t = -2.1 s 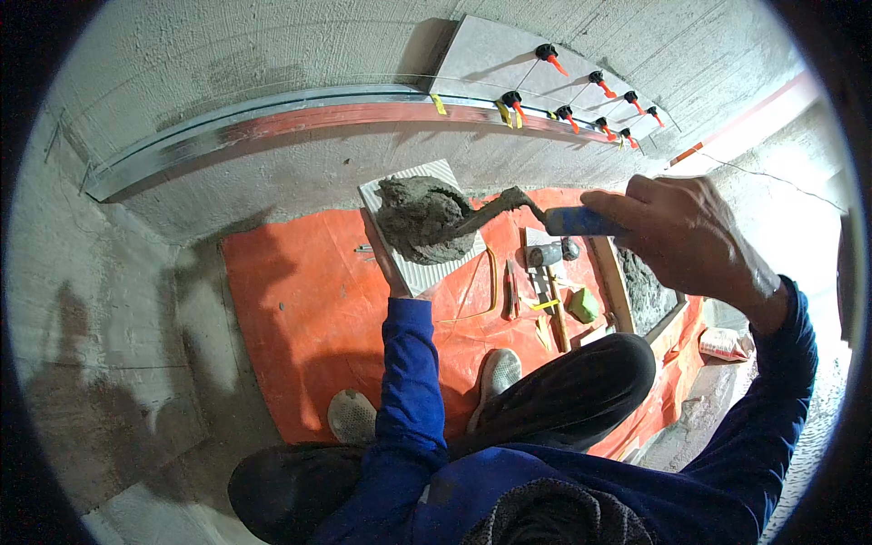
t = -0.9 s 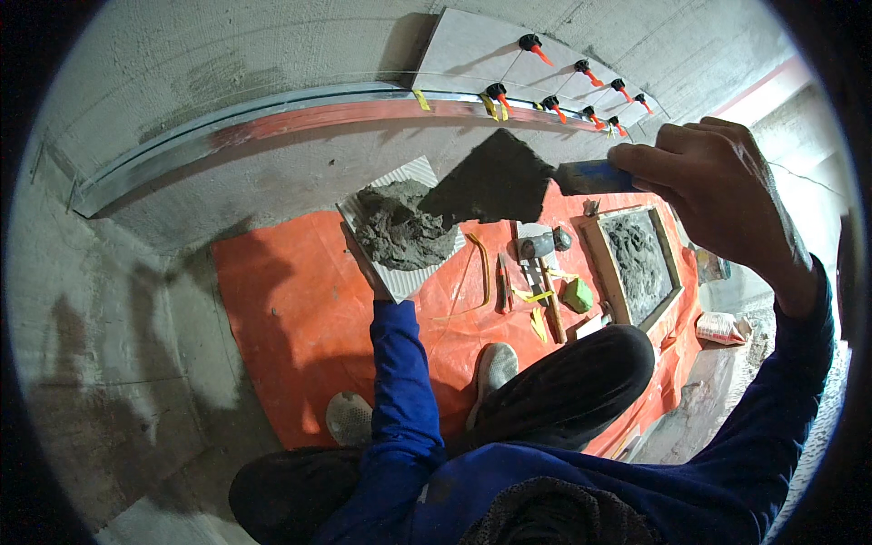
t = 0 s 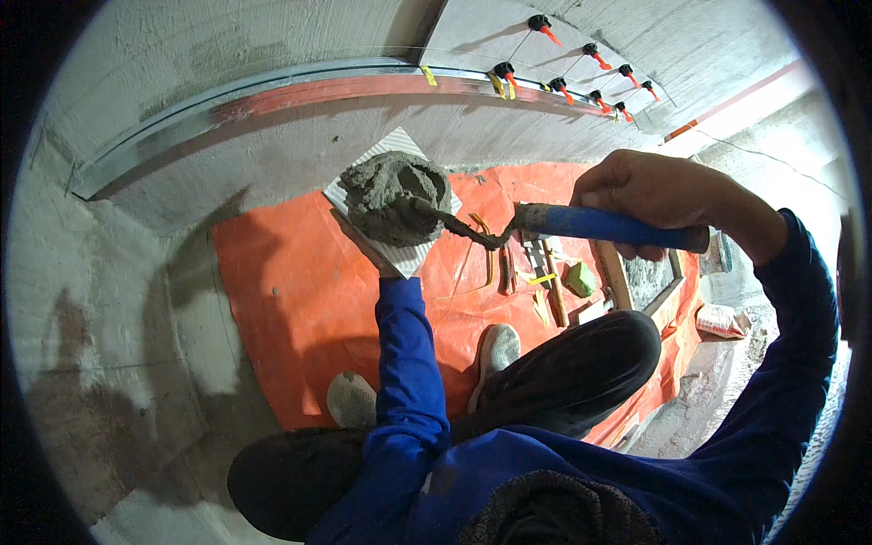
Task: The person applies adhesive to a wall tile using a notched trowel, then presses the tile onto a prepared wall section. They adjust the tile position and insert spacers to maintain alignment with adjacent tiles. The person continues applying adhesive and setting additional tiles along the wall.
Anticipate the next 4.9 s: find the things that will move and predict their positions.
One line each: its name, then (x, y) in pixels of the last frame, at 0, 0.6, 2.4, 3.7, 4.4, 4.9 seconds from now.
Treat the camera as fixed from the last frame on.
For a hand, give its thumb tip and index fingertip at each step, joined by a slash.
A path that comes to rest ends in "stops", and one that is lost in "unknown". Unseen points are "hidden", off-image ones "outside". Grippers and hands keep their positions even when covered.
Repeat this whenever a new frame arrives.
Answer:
light grey wall tile: (392, 202) (384, 206) (425, 219) (410, 186) hidden hidden
blue-handled trowel: (519, 218) (535, 186) (545, 147) (628, 296) (637, 294) (637, 294)
left hand: (331, 212)/(364, 173) (425, 215)/(352, 179) (366, 203)/(409, 177) (354, 176)/(382, 134) unknown
right hand: (589, 204)/(590, 228) (619, 187)/(595, 174) (627, 150)/(601, 134) (633, 297)/(639, 292) unknown

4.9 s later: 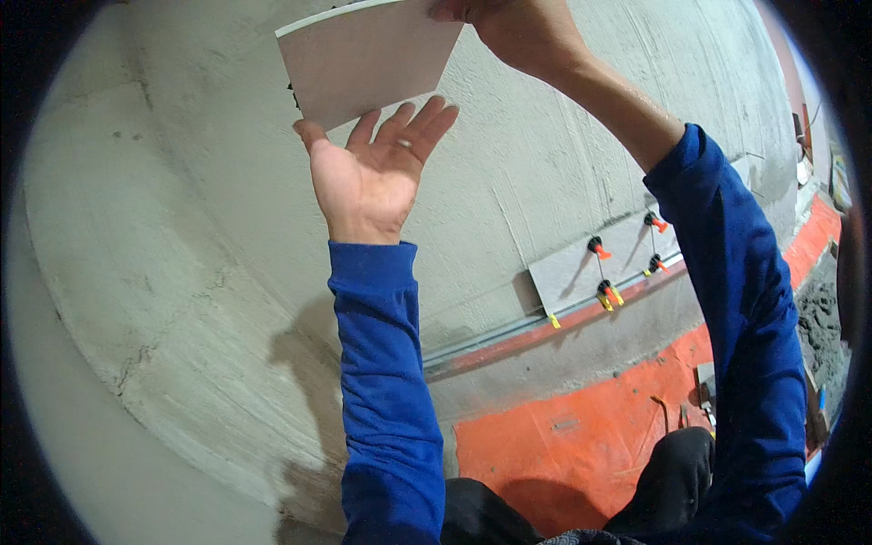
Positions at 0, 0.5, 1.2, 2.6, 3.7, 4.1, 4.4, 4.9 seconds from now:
light grey wall tile: (371, 57) (279, 69) (338, 204) (508, 318) (504, 312) (504, 308) (505, 306) (503, 301)
left hand: (300, 123)/(382, 102) (260, 144)/(295, 132) (308, 229)/(373, 178) (492, 344)/(483, 341) (486, 327)/(481, 338) (485, 326)/(479, 334) (491, 327)/(480, 332) (496, 320)/(475, 319)
right hand: outside outside (426, 126)/(439, 113) (537, 303)/(539, 304) (523, 296)/(526, 287) (522, 287)/(525, 274) (517, 283)/(524, 272) (520, 279)/(522, 265)

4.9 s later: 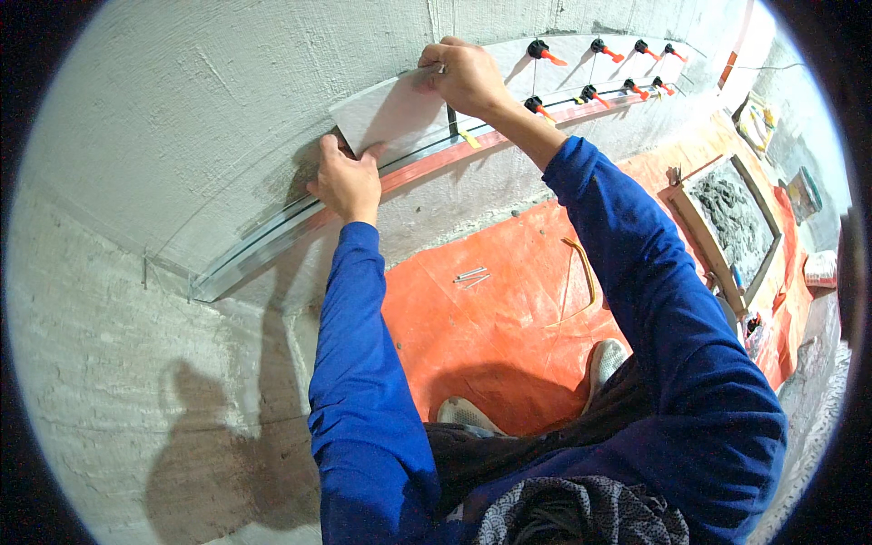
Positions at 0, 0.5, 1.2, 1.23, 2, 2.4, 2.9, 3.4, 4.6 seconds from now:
left hand: (377, 146)/(345, 148) (373, 139)/(345, 147) (369, 141)/(344, 147) (369, 142)/(344, 148) (364, 144)/(337, 150) (359, 145)/(330, 152) (367, 143)/(329, 142) (369, 141)/(335, 139) (367, 140)/(325, 138)
right hand: (420, 83)/(423, 66) (418, 74)/(409, 48) (436, 99)/(435, 67) (433, 98)/(433, 66) (430, 157)/(421, 102) (426, 161)/(420, 103) (427, 165)/(437, 109) (429, 162)/(444, 105) (430, 164)/(437, 110)

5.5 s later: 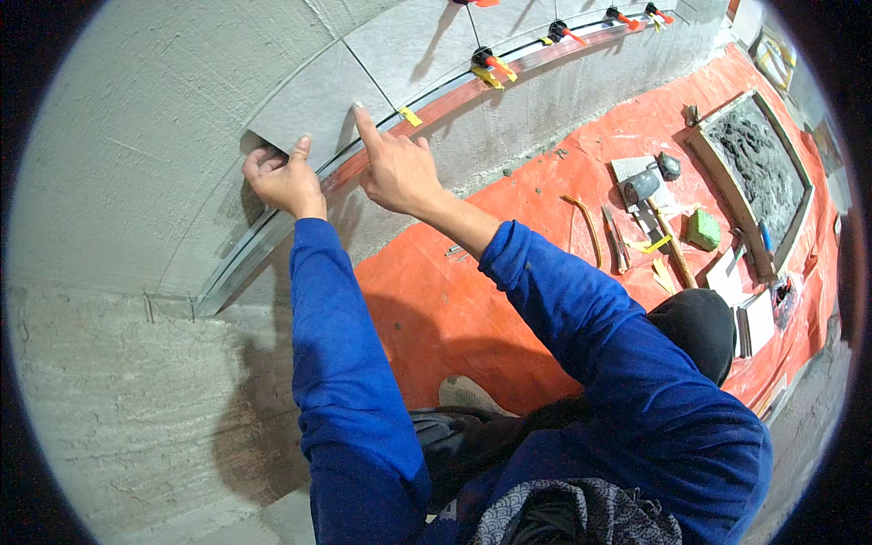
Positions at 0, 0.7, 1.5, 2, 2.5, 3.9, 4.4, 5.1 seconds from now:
left hand: (305, 142)/(261, 150) (313, 138)/(270, 149) (301, 134)/(274, 146) (299, 139)/(277, 146) (306, 136)/(281, 144) (330, 161)/(318, 159) stops
right hand: (368, 174)/(364, 105) (353, 140)/(337, 76) (356, 138)/(339, 75) (356, 85)/(335, 54) (324, 62)/(312, 55) (316, 58)/(317, 50) (330, 49)/(323, 46) (329, 43)/(324, 46)

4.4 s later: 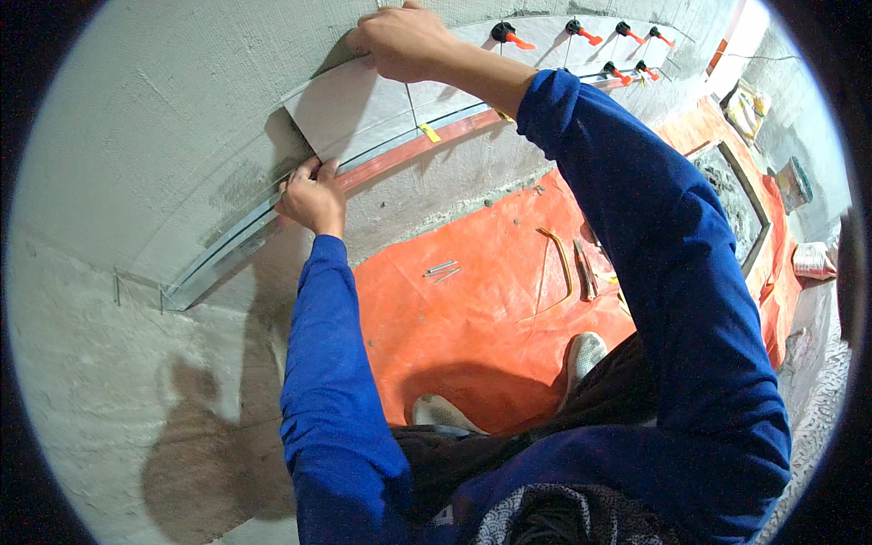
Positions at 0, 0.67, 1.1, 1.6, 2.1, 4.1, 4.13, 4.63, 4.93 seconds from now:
yellow tile spacer: hidden hidden hidden hidden hidden hidden hidden (434, 154) (413, 144)
right hand: (371, 53)/(364, 49) (373, 47)/(366, 49) (372, 49)/(366, 50) (373, 52)/(365, 51) (410, 20)/(403, 13) (625, 303)/(629, 305) (622, 301)/(625, 303) (452, 173)/(452, 182) (425, 151)/(422, 157)

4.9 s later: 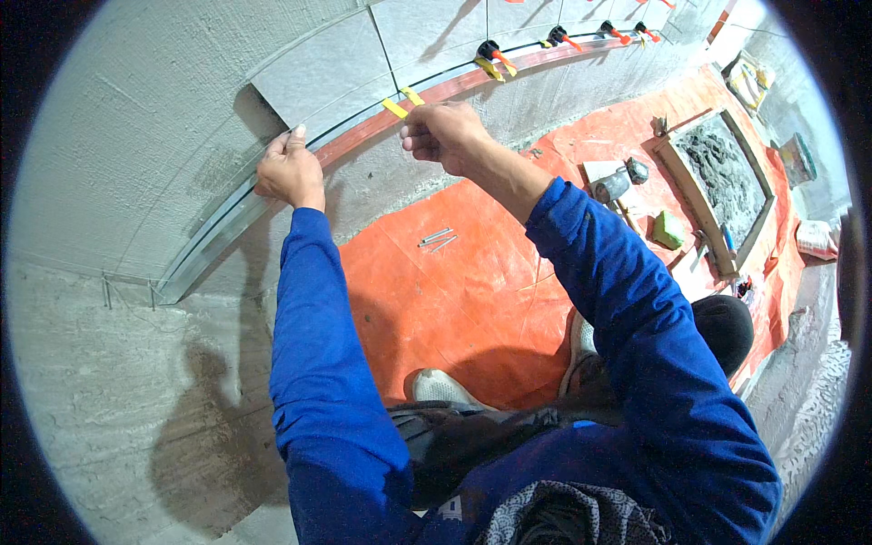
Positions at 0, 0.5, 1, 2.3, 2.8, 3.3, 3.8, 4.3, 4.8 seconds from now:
light grey wall tile: (328, 75) (331, 72) (331, 71) (299, 92) (309, 87) (331, 76) (336, 74) (335, 74) (331, 80)
yellow tile spacer: hidden hidden hidden hidden hidden (382, 159) (320, 148) (317, 144) (316, 155)
left hand: (298, 125)/(292, 134) (301, 122)/(294, 132) (300, 121)/(296, 130) (270, 134)/(266, 139) (284, 135)/(278, 138) (301, 123)/(293, 133) (302, 119)/(298, 126) (302, 127)/(296, 131) (295, 134)/(291, 133)
right hand: (409, 117)/(407, 123) (406, 110)/(401, 112) (399, 102)/(393, 110) (639, 245)/(640, 246) (632, 248)/(636, 242) (406, 177)/(409, 186) (331, 155)/(334, 162) (319, 150)/(324, 160) (370, 211)/(387, 209)

